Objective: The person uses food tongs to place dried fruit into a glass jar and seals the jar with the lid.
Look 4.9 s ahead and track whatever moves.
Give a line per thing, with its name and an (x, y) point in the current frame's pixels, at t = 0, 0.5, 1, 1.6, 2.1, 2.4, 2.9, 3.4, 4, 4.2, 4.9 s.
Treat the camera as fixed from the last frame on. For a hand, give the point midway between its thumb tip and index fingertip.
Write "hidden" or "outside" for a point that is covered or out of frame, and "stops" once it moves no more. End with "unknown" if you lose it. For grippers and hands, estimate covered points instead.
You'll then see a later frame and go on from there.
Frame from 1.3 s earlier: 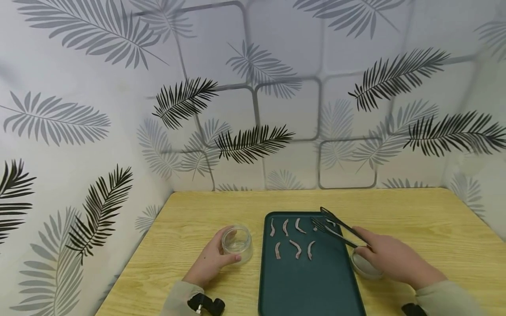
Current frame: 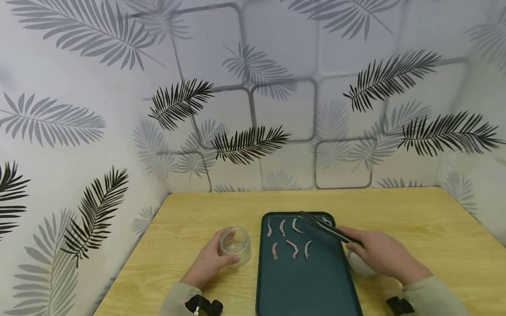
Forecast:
metal food tongs: (334, 231) (309, 233) (284, 236) (273, 240) (280, 237) (294, 231) (320, 231) (324, 235) (325, 236) (324, 235) (310, 231)
dried fruit strip: hidden (272, 220) (247, 226) (235, 233) hidden hidden hidden hidden hidden hidden hidden
dried fruit strip: (294, 226) (294, 226) (294, 226) (294, 226) (294, 226) (294, 226) (294, 226) (295, 224) (296, 222) (294, 222) (274, 217)
right hand: (334, 231) (313, 233) (290, 234) (280, 238) (286, 235) (298, 231) (321, 230) (326, 235) (327, 236) (327, 235) (315, 231)

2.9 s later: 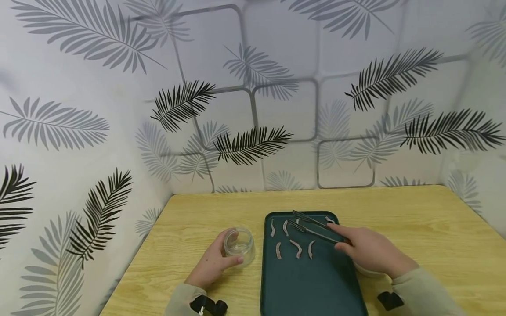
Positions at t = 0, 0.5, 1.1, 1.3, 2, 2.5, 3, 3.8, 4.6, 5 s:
metal food tongs: (323, 230) (327, 235) (328, 236) (327, 234) (313, 231) (288, 237) (276, 240) (292, 235) (311, 234) (311, 236)
dried fruit strip: (298, 225) (297, 223) (298, 222) (297, 221) (276, 217) (254, 227) (241, 234) hidden hidden hidden
right hand: (324, 230) (329, 235) (330, 236) (330, 234) (318, 230) (296, 236) (285, 238) (297, 233) (314, 233) (315, 235)

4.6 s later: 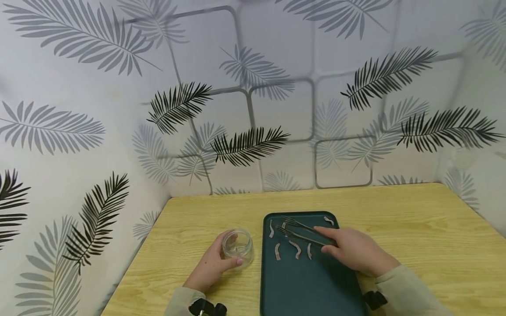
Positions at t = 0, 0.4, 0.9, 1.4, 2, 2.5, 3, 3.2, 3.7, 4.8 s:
metal food tongs: (310, 234) (310, 236) (311, 235) (311, 232) (294, 234) (277, 241) (278, 243) (282, 241) (296, 232) (297, 227)
dried fruit strip: (284, 226) (284, 226) (282, 224) (279, 221) (258, 223) (238, 228) (238, 234) hidden hidden hidden
right hand: (313, 233) (313, 235) (315, 236) (315, 231) (300, 234) (288, 240) (286, 241) (290, 240) (299, 232) (300, 226)

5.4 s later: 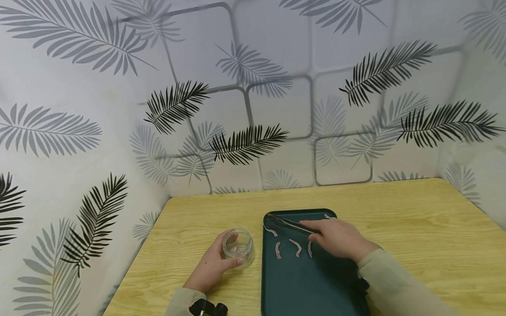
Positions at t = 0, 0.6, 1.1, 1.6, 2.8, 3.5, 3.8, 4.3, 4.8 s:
metal food tongs: (298, 226) (297, 233) (296, 230) (282, 233) (280, 236) (304, 250) (308, 253) (308, 251) (311, 248)
dried fruit strip: (270, 230) (267, 227) (265, 222) (248, 228) hidden hidden hidden hidden hidden
right hand: (302, 224) (302, 231) (300, 228) (289, 232) (288, 235) (307, 245) (312, 247) (313, 246) (316, 244)

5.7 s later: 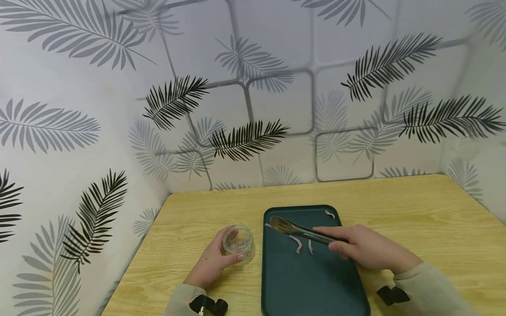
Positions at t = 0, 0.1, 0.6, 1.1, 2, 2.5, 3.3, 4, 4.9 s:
metal food tongs: (310, 234) (306, 233) (279, 238) (280, 235) (316, 235) (324, 240) (324, 239) (306, 232) (267, 231)
dried fruit strip: (270, 226) (267, 224) (238, 232) hidden hidden hidden hidden hidden hidden
dried fruit strip: (299, 243) (299, 243) (299, 243) (299, 243) (299, 243) (299, 243) (302, 241) (284, 234) (242, 234)
right hand: (315, 231) (312, 230) (287, 233) (287, 232) (319, 233) (327, 238) (327, 236) (311, 229) (276, 228)

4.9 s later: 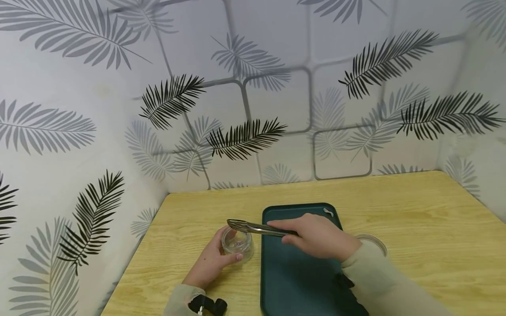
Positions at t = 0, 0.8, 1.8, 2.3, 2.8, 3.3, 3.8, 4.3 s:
metal food tongs: (266, 230) (273, 229) (328, 238) (339, 240) (343, 242) (345, 242) (346, 244) (342, 240)
right hand: (274, 227) (279, 226) (330, 234) (341, 237) (345, 239) (348, 239) (348, 241) (345, 236)

